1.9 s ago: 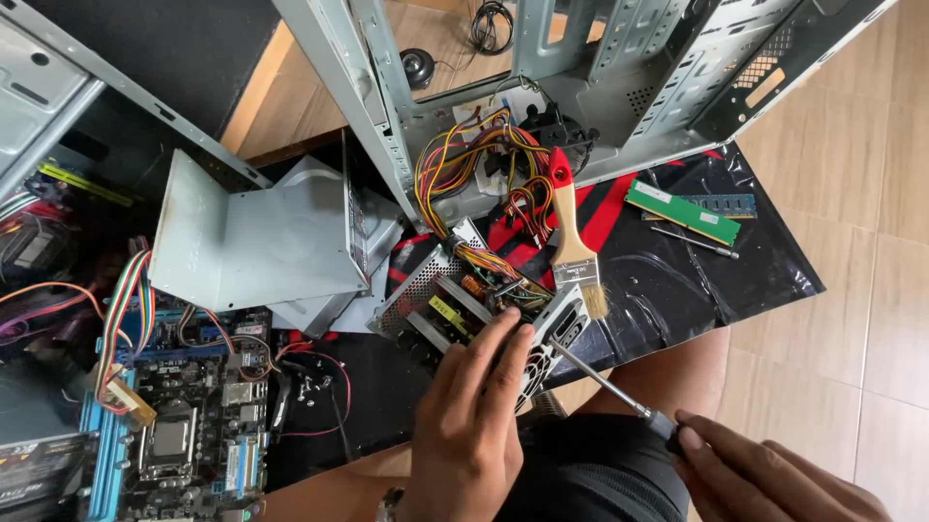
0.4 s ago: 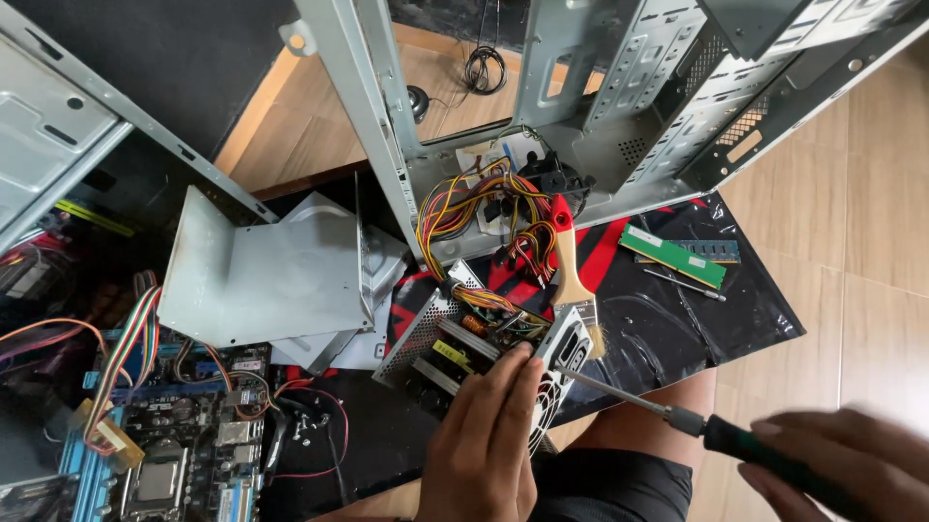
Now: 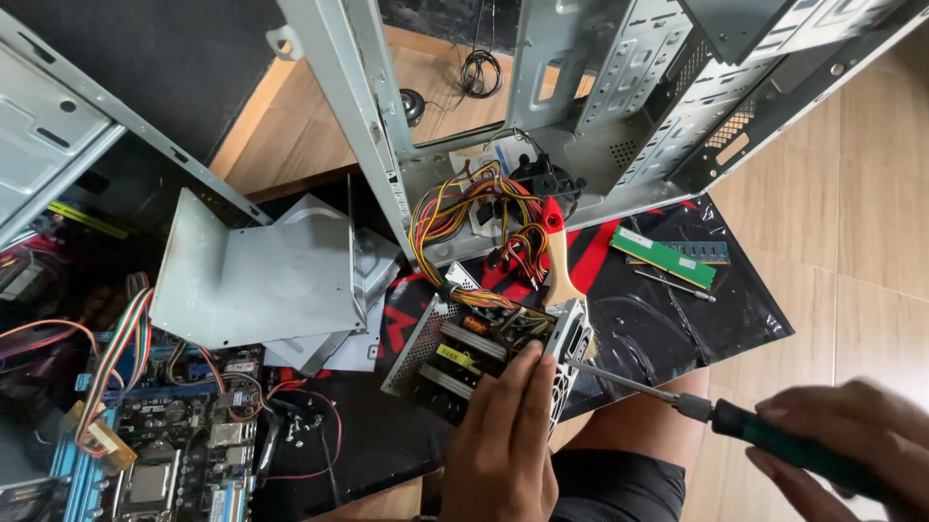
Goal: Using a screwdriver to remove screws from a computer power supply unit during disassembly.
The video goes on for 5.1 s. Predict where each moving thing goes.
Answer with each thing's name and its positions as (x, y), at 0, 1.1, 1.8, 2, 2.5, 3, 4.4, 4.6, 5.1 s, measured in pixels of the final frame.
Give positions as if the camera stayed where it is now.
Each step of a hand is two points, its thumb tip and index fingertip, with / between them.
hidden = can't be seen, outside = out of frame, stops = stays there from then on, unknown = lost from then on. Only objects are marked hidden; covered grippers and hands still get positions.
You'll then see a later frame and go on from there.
green-handled screwdriver: (711, 412) (712, 415) (707, 421) (703, 434) (676, 455) (657, 465) (652, 470) (652, 470) (654, 462)
left hand: (541, 408)/(552, 362) (544, 413)/(549, 366) (545, 417)/(556, 365) (542, 420)/(561, 373) (557, 421)/(549, 374) (552, 405)/(547, 374) (556, 398)/(553, 389) stops
right hand: (744, 460)/(766, 408) (738, 459)/(754, 398) (762, 452)/(755, 407) (739, 479)/(728, 443) (698, 482)/(705, 458) (661, 493)/(671, 464) (677, 486)/(676, 466) (665, 500)/(674, 472) (665, 494)/(681, 456)

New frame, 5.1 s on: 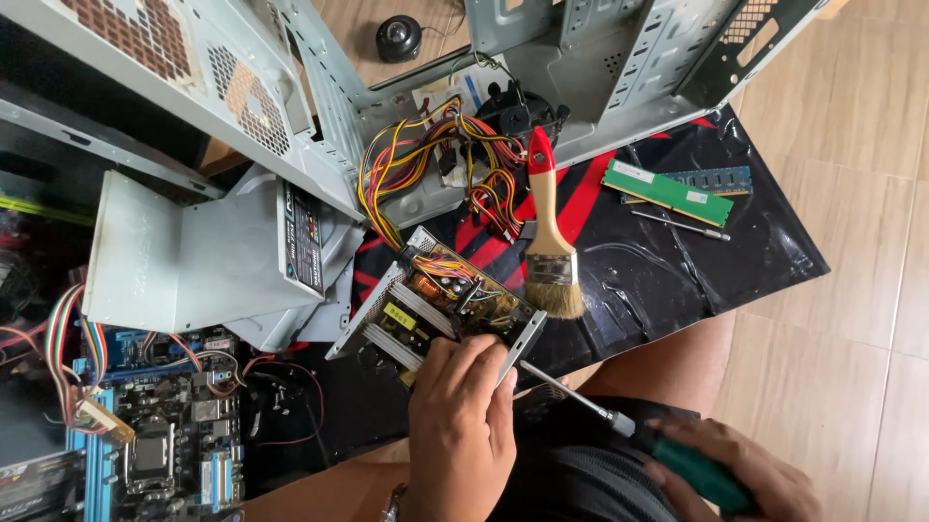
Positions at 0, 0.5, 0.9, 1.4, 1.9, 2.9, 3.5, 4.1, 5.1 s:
green-handled screwdriver: (633, 431) (631, 428) (638, 435) (653, 451) (664, 460) (658, 434) (650, 429) (647, 421) (660, 388)
left hand: (508, 368)/(509, 357) (509, 367)/(510, 355) (503, 365)/(504, 353) (494, 363)/(496, 343) (500, 353)/(504, 338) (500, 355)/(502, 338) (510, 357)/(508, 339) (515, 362)/(512, 349) (524, 371)/(504, 345)
right hand: (643, 464)/(663, 425) (679, 431)/(646, 435) (682, 466)/(664, 442) (712, 492)/(692, 470) (733, 501)/(707, 454) (686, 476)/(690, 438) (687, 453)/(692, 419) (663, 450)/(676, 417) (676, 418)/(678, 394)

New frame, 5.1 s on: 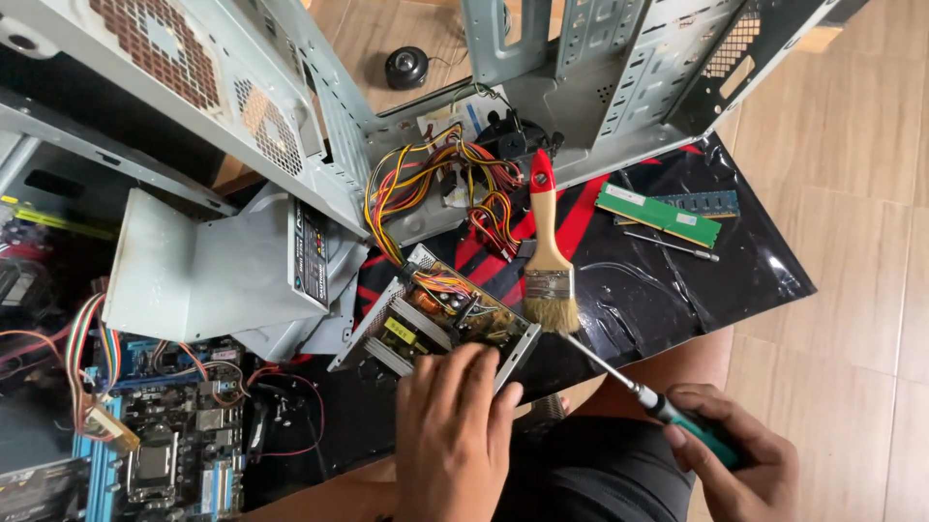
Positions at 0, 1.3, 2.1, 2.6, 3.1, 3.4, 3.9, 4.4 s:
green-handled screwdriver: (653, 403) (741, 382) (630, 437) (630, 432) (631, 446) (625, 439) (633, 425) (631, 434)
left hand: (517, 382)/(498, 357) (649, 262)/(638, 291) (530, 378)/(527, 349) (531, 370)/(531, 351) (529, 373)/(528, 350) (521, 372)/(524, 360) (526, 370)/(523, 343) (523, 365)/(525, 338)
right hand: (669, 433)/(671, 410) (759, 414)/(761, 388) (653, 459)/(647, 439) (651, 454)/(649, 436) (672, 444)/(616, 469) (636, 472)/(636, 423) (635, 464)/(658, 427) (663, 454)/(655, 429)

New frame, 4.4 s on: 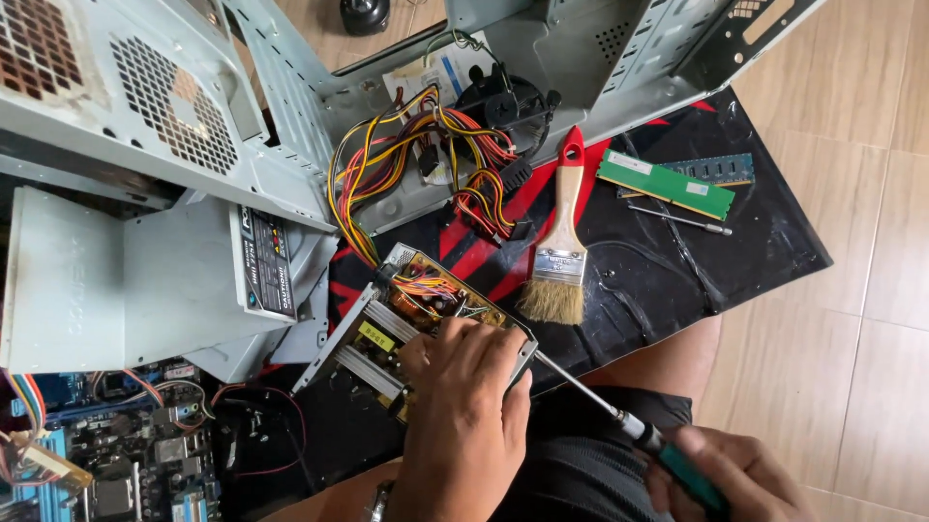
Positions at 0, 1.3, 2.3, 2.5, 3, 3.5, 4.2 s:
green-handled screwdriver: (636, 429) (641, 419) (641, 416) (643, 415) (648, 414) (644, 418) (655, 404)
right hand: (671, 451)/(660, 422) (659, 450)/(661, 428) (679, 426)/(656, 419) (669, 441)/(658, 407) (657, 449)/(682, 424) (656, 454)/(674, 429) (704, 440)/(682, 405)

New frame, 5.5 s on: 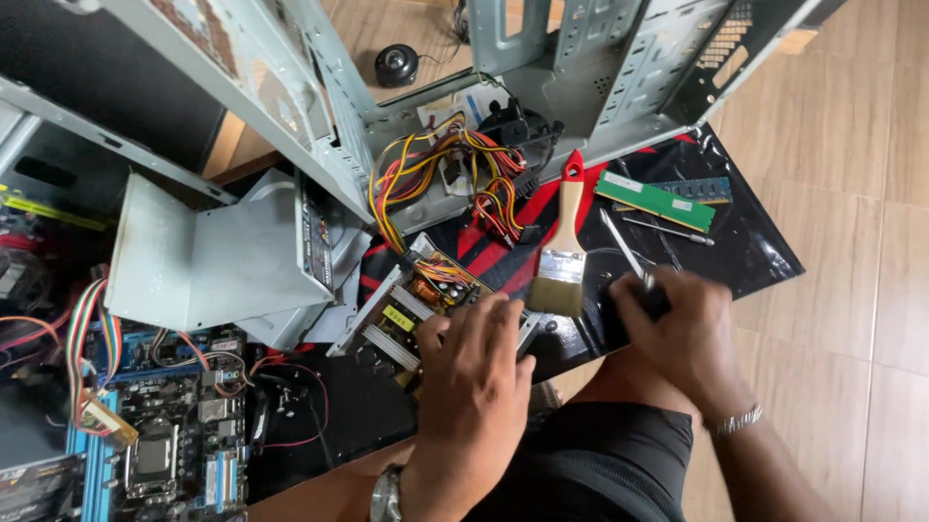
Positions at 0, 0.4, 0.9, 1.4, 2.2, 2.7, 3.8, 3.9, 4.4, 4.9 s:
green-handled screwdriver: (637, 271) (651, 260) (611, 385) (617, 422) (614, 417) (602, 396) (616, 392) (624, 385) (642, 393) (648, 389)
left hand: (530, 361)/(524, 307) (520, 387)/(508, 338) (533, 370)/(511, 303) (526, 365)/(532, 312) (518, 361)/(528, 324) (515, 353)/(506, 365) (523, 357)/(527, 321) (522, 360)/(524, 320) (524, 345)/(499, 353) (515, 330)/(481, 338)
right hand: (618, 287)/(639, 300) (642, 275)/(653, 273) (605, 421)/(578, 381) (637, 466)/(628, 415) (629, 457)/(624, 408) (611, 430)/(616, 396) (658, 394)/(647, 438) (645, 417)/(661, 382) (684, 431)/(680, 392) (695, 415)/(692, 386)

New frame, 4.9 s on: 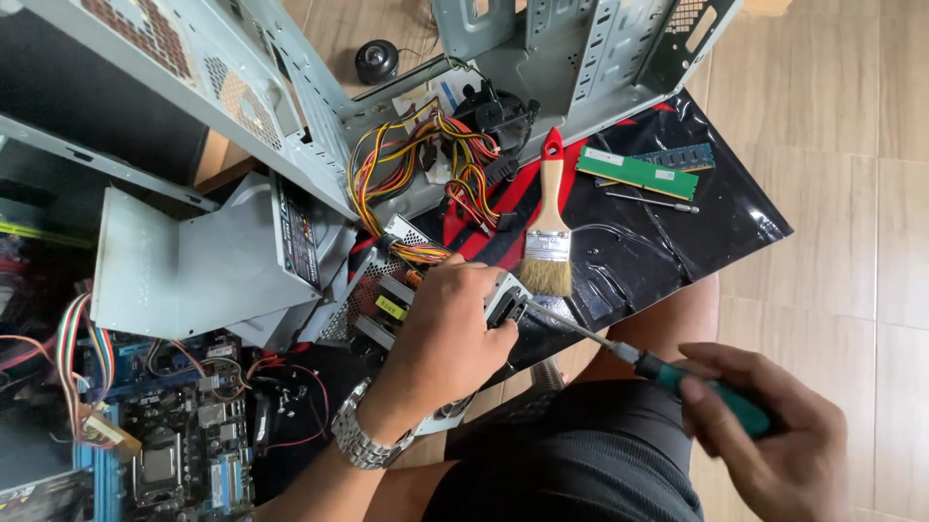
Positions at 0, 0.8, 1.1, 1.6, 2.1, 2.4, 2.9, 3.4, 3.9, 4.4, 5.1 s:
green-handled screwdriver: (642, 361) (640, 354) (638, 351) (633, 354) (621, 361) (621, 361) (625, 360) (624, 362) (625, 366) (598, 336) (564, 301)
left hand: (505, 313)/(470, 323) (513, 316)/(486, 328) (516, 314)/(493, 329) (510, 315)/(494, 331) (506, 319)/(500, 336) (506, 323)/(498, 336) (507, 326)/(506, 324) (502, 324)/(500, 333) (503, 328)/(501, 334) (509, 328)/(503, 335) (508, 344)/(508, 310)
right hand: (688, 383)/(685, 355) (660, 388)/(678, 353) (676, 365)/(667, 349) (657, 390)/(663, 355) (657, 366)/(632, 397) (649, 376)/(637, 359) (642, 386)/(648, 358) (632, 387)/(639, 360) (635, 394)/(646, 368) (556, 360)/(566, 364) (527, 320)/(526, 330)

